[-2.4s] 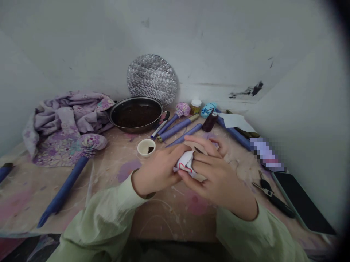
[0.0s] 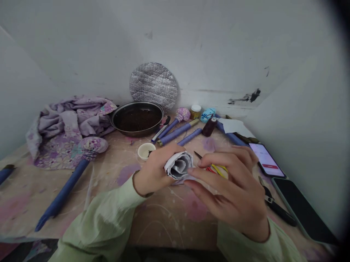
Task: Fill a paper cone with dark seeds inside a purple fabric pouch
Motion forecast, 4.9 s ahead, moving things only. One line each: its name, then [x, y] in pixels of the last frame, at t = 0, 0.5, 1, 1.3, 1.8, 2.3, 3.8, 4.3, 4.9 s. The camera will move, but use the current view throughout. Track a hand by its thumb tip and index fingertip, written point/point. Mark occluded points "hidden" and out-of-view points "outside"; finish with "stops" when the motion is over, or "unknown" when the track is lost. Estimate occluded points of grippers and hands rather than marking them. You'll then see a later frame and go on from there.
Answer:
white rolled paper cone: [178, 166] [179, 173] [179, 173] [181, 169] [183, 161] [185, 163] [178, 165] [184, 153] [183, 156]
right hand: [188, 176]/[188, 172] [190, 177]/[180, 179] [193, 179]/[181, 184] [194, 174]/[183, 176] [193, 168]/[187, 169] [195, 165]/[194, 170] [179, 172]/[183, 174] [189, 160]/[189, 162] [186, 162]/[187, 163]

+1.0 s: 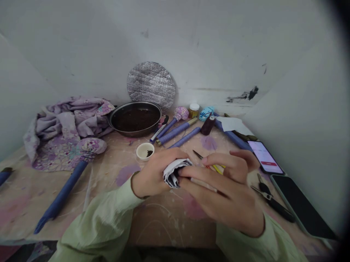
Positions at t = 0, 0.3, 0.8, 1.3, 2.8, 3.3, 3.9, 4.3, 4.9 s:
white rolled paper cone: [176, 172] [178, 169] [180, 161] [182, 162] [176, 164] [182, 152] [181, 155] [181, 159] [181, 161]
right hand: [190, 178]/[178, 184] [191, 173]/[179, 175] [190, 167]/[184, 169] [192, 164]/[192, 169] [177, 171]/[181, 174] [186, 159]/[187, 161] [184, 161]/[185, 162] [184, 165]/[183, 165] [183, 167]/[184, 168]

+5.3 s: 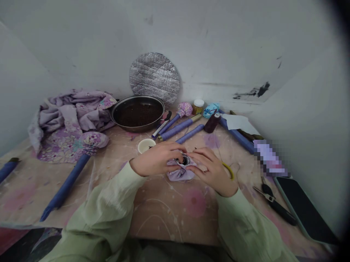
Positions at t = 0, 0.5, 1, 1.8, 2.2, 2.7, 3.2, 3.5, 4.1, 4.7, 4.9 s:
white rolled paper cone: [184, 160] [184, 159] [183, 159] [182, 160] [183, 161] [182, 143] [176, 154] [173, 156] [152, 146] [149, 131] [150, 132]
left hand: [183, 168]/[182, 164] [183, 168]/[183, 166] [181, 168]/[180, 165] [180, 168]/[179, 164] [180, 168]/[176, 166] [181, 162]/[181, 127] [178, 158]/[184, 143] [179, 162]/[182, 144] [175, 156]/[174, 137] [141, 125]/[150, 118] [143, 126]/[152, 117]
right hand: [188, 167]/[186, 155] [184, 167]/[183, 162] [187, 167]/[185, 166] [183, 168]/[182, 166] [184, 167]/[184, 167] [189, 148]/[186, 154] [189, 158]/[187, 151] [206, 154]/[204, 149] [200, 154]/[196, 146] [170, 160]/[164, 153] [169, 163]/[162, 154]

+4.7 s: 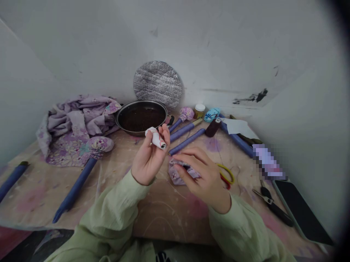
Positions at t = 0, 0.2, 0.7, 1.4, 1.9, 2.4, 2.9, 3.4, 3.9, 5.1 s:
white rolled paper cone: [156, 138] [157, 140] [158, 141] [174, 184] [185, 154] [190, 159] [183, 163] [173, 151] [139, 168] [155, 146]
left hand: [148, 132]/[158, 127] [151, 133]/[160, 126] [153, 132]/[160, 129] [189, 184]/[186, 162] [187, 162]/[185, 143] [192, 168]/[191, 146] [184, 165]/[187, 155] [170, 152]/[174, 147] [161, 163]/[158, 157] [168, 151]/[166, 141]
right hand: [178, 166]/[172, 160] [177, 169]/[171, 162] [175, 172]/[178, 175] [202, 153]/[202, 147] [199, 175]/[196, 162] [186, 170]/[187, 182] [177, 172]/[182, 185] [195, 157]/[189, 155] unknown

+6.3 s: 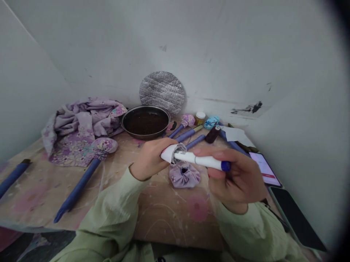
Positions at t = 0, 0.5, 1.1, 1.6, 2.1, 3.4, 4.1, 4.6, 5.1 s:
white rolled paper cone: [172, 153] [174, 155] [173, 153] [172, 158] [175, 158] hidden [160, 139] [176, 139] [200, 164]
white pen with blue ends: [197, 160] [193, 164] [187, 162] [193, 156] [186, 171] [184, 136] [192, 138] stops
left hand: [175, 154]/[178, 148] [177, 155]/[180, 148] [176, 152]/[178, 147] [180, 158]/[180, 152] [181, 160]/[181, 156] unknown
right hand: [208, 170]/[208, 155] [204, 169]/[199, 162] [195, 167]/[194, 164] [200, 161]/[204, 154] [193, 178]/[191, 175] [187, 144]/[184, 141] [188, 148]/[186, 143] [194, 152]/[196, 145] [195, 156]/[191, 151]

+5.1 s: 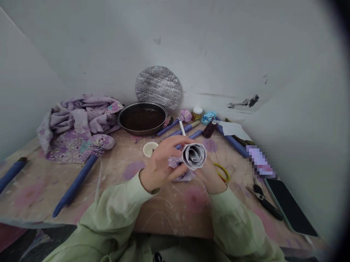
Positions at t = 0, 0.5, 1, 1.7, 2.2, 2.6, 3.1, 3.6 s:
white rolled paper cone: [194, 155] [194, 157] [190, 155] [185, 138] [167, 136] [168, 138] [172, 142] [173, 138]
scissors with red and yellow handles: [220, 170] [220, 170] [220, 170] [220, 170] [211, 167] [212, 169] [251, 185] [246, 181]
left hand: [191, 166]/[183, 160] [191, 167]/[192, 164] [193, 165]/[196, 157] [175, 138]/[180, 135] [157, 128]/[172, 129] [158, 130]/[171, 128] [161, 134]/[175, 128] [161, 132]/[172, 125]
right hand: [189, 149]/[186, 144] [193, 146]/[192, 142] [194, 145]/[193, 141] [217, 142]/[216, 138] [217, 176]/[216, 173] [221, 176]/[219, 174] [261, 206]/[261, 190] [262, 205]/[259, 189]

